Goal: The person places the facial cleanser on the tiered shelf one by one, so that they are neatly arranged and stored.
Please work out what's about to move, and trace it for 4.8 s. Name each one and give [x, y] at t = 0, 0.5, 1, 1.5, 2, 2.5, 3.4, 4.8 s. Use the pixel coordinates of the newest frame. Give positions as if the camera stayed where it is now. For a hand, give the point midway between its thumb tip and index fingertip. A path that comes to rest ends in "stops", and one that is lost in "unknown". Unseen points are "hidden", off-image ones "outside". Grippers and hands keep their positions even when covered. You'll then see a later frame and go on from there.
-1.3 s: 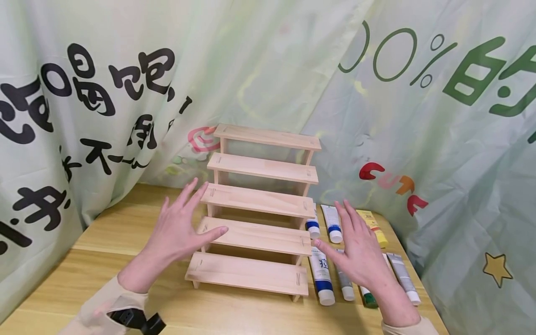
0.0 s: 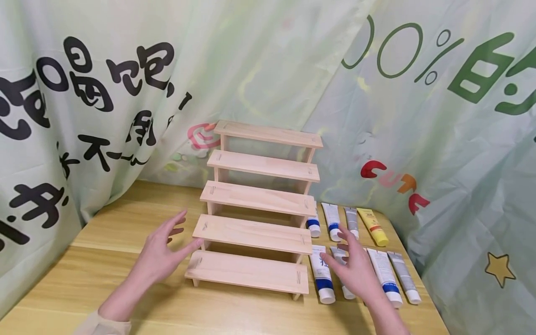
white tube with blue band and large character: [322, 274] [322, 274] [322, 274] [322, 274] [322, 274] [321, 271] [326, 262] [345, 209]
left hand: [197, 225] [197, 240] [197, 237] [202, 227] [205, 227] stops
right hand: [335, 239] [333, 245] [331, 248] [329, 249] [326, 255] [324, 258] [330, 252] [352, 201]

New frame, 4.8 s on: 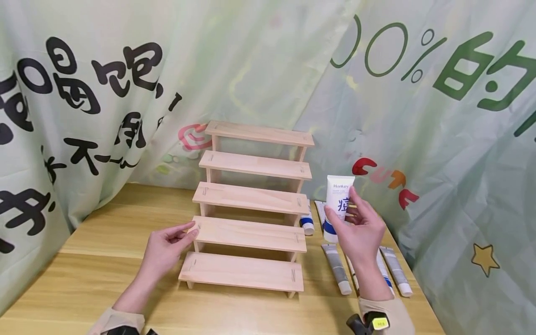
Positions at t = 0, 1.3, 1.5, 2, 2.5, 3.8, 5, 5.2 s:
white tube with blue band and large character: [337, 207] [317, 115] [311, 109] [303, 108] stops
right hand: [344, 199] [326, 105] [320, 99] [310, 98] [306, 98] [332, 120] [347, 212] [345, 226]

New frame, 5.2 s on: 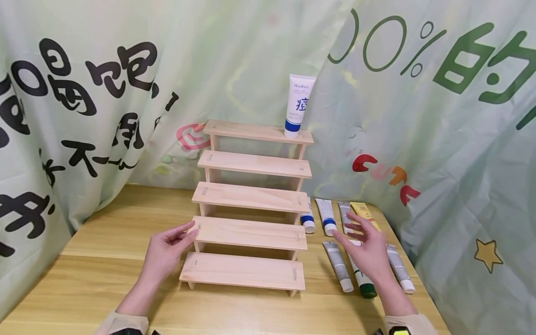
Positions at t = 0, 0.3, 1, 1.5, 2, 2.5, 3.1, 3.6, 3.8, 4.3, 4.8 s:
gray tube with white cap: [338, 265] [338, 265] [333, 259] [329, 259] [331, 253] [332, 237] [335, 191] [318, 167] [312, 158] [287, 136] [273, 112]
right hand: [345, 224] [341, 241] [335, 255] [332, 258] [334, 249] [335, 234] [337, 187] [321, 159] [315, 149] [291, 124] [278, 101]

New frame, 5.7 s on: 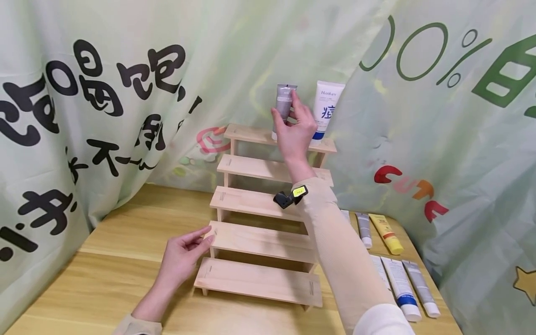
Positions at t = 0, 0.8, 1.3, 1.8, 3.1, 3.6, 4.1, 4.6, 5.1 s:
right hand: [288, 98] [279, 95] [279, 95] [284, 97] [310, 125] [329, 155] [354, 184] [367, 215] [375, 237]

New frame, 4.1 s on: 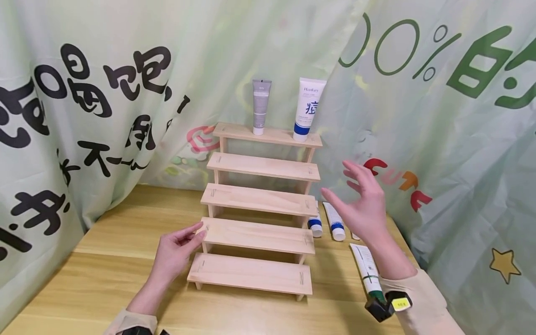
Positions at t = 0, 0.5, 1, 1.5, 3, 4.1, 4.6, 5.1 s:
white tube with green cap: [367, 270] [367, 270] [367, 270] [367, 270] [360, 267] [359, 231] [357, 206] [348, 179]
right hand: [336, 176] [351, 206] [360, 227] [365, 244] [359, 261] [362, 222] [363, 195] [354, 169]

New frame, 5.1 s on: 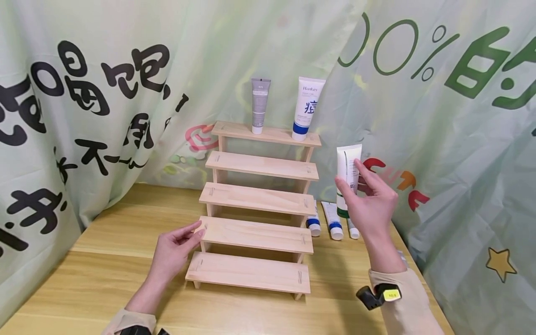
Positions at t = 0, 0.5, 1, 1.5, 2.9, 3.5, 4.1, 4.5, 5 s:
white tube with green cap: [347, 179] [334, 160] [323, 146] [313, 139] [304, 139] stops
right hand: [352, 168] [339, 149] [328, 134] [319, 130] [308, 131] [321, 142] [351, 168] [369, 198] [380, 230]

